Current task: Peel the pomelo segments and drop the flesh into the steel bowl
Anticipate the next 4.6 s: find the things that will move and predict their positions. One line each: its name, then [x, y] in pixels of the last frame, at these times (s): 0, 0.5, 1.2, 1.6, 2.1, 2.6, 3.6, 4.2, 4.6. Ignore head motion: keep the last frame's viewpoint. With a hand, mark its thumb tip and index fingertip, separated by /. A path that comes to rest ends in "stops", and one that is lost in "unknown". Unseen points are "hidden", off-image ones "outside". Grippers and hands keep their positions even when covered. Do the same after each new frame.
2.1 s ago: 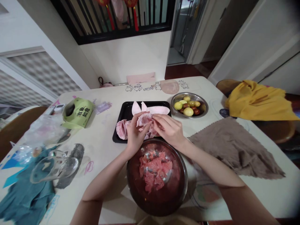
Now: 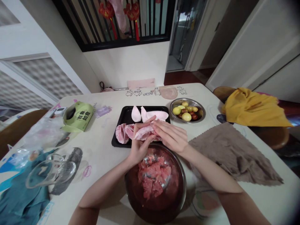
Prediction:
pink pomelo segment: [145, 133] [147, 135] [149, 137] [148, 135] [153, 137] [136, 130] [135, 128] [134, 129] [136, 127]
left hand: [155, 135]/[151, 127] [156, 137]/[152, 129] [151, 144]/[152, 135] [149, 138]/[153, 132] [151, 142]/[159, 142] [141, 129]/[132, 128] [145, 131]/[135, 126] [143, 134]/[131, 125] [146, 131]/[135, 121]
right hand: [158, 135]/[150, 129] [165, 131]/[152, 126] [163, 119]/[158, 121] [158, 113]/[157, 114] [159, 110]/[157, 111] [154, 116]/[155, 115] [185, 152]/[180, 149] [180, 154]/[176, 152] [160, 159]/[152, 159]

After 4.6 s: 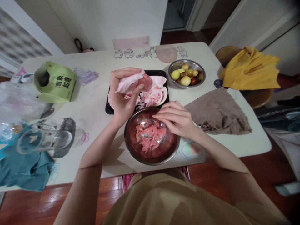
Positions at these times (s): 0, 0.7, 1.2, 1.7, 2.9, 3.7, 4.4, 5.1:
pink pomelo segment: [133, 83] [139, 83] [142, 82] [146, 84] [145, 84] [145, 84] [145, 90] [142, 84]
left hand: [145, 86]/[131, 76] [145, 84]/[136, 76] [150, 90]/[144, 74] [145, 89]/[145, 74] [142, 88]/[144, 73] [143, 88]/[146, 72] [146, 92]/[147, 79] [141, 90]/[135, 78]
right hand: [160, 118]/[152, 118] [153, 91]/[152, 77] [157, 88]/[154, 81] [158, 86]/[156, 85] [156, 84]/[154, 85] [157, 90]/[153, 92] [159, 91]/[152, 94] [160, 91]/[156, 93]

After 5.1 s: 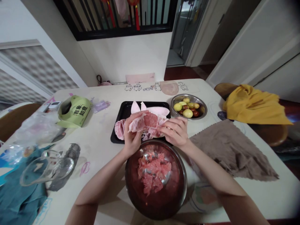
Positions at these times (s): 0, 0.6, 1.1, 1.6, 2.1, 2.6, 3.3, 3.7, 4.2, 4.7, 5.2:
pink pomelo segment: [145, 122] [150, 127] [149, 124] [153, 128] [151, 127] [149, 126] [150, 124] [144, 124] [149, 124] [151, 126] [146, 122]
left hand: [145, 127]/[140, 117] [151, 134]/[142, 127] [149, 131]/[139, 124] [160, 134]/[155, 117] [155, 129]/[155, 123] [153, 129]/[153, 126] [150, 129]/[154, 128] [149, 123]/[148, 118] [151, 127]/[154, 126] [153, 131]/[153, 133] [150, 124]/[147, 116]
right hand: [161, 129]/[158, 130] [164, 123]/[163, 125] [161, 122]/[162, 115] [164, 122]/[159, 120] [163, 124]/[158, 122] [164, 125]/[155, 125] [170, 115]/[166, 120] [163, 117]/[158, 111] [160, 122]/[157, 121] [164, 114]/[162, 117] [158, 118]/[157, 121]

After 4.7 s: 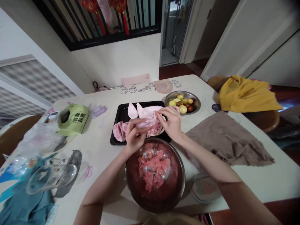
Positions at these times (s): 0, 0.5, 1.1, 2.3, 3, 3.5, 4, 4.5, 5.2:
pink pomelo segment: [146, 125] [141, 122] [141, 121] [145, 120] [146, 125] [146, 127] [147, 126] [148, 127] [150, 126]
left hand: [147, 129]/[148, 132] [144, 123]/[141, 116] [145, 122]/[139, 115] [144, 123]/[138, 111] [147, 129]/[142, 119] [146, 128]/[144, 122] [145, 126]/[147, 122] [145, 129]/[146, 119] [142, 126]/[150, 117]
right hand: [157, 112]/[156, 115] [152, 116]/[152, 120] [150, 118]/[150, 120] [147, 125]/[145, 114] [146, 131]/[144, 121] [147, 129]/[145, 123] [150, 126]/[146, 119] [152, 130]/[147, 117] [154, 127]/[146, 118]

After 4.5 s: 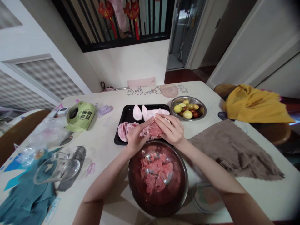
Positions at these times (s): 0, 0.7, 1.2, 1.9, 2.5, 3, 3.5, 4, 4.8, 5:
pink pomelo segment: [154, 129] [156, 128] [153, 127] [158, 121] [156, 125] [156, 129] [149, 122] [150, 124] [153, 131] [154, 132]
pomelo segment with white membrane: hidden [143, 131] [138, 131] [138, 131] [137, 125] stops
left hand: [150, 130]/[152, 121] [147, 128]/[156, 119] [142, 125]/[152, 118] [138, 126]/[146, 123] [133, 126]/[140, 124] [148, 122]/[153, 120] [152, 125]/[151, 113] [152, 125]/[150, 117] [153, 131]/[156, 126] [154, 132]/[158, 127]
right hand: [158, 132]/[154, 119] [159, 130]/[153, 120] [157, 127]/[150, 121] [166, 121]/[156, 115] [160, 125]/[153, 118] [159, 128]/[153, 120] [155, 128]/[147, 119] [157, 124]/[152, 120] [156, 128]/[153, 128] [156, 130]/[154, 129]

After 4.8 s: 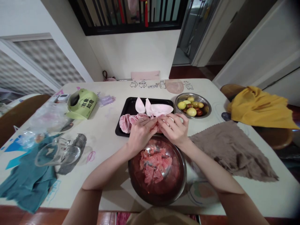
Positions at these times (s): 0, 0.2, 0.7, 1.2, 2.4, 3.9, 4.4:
left hand: [156, 125]/[160, 121] [158, 125]/[162, 121] [162, 128]/[164, 122] [161, 126]/[163, 117] [157, 123]/[160, 122] stops
right hand: [161, 122]/[157, 121] [160, 124]/[158, 123] [165, 125]/[162, 124] [163, 120]/[164, 119] [163, 123]/[159, 124] [159, 124]/[157, 118] [161, 125]/[157, 120]

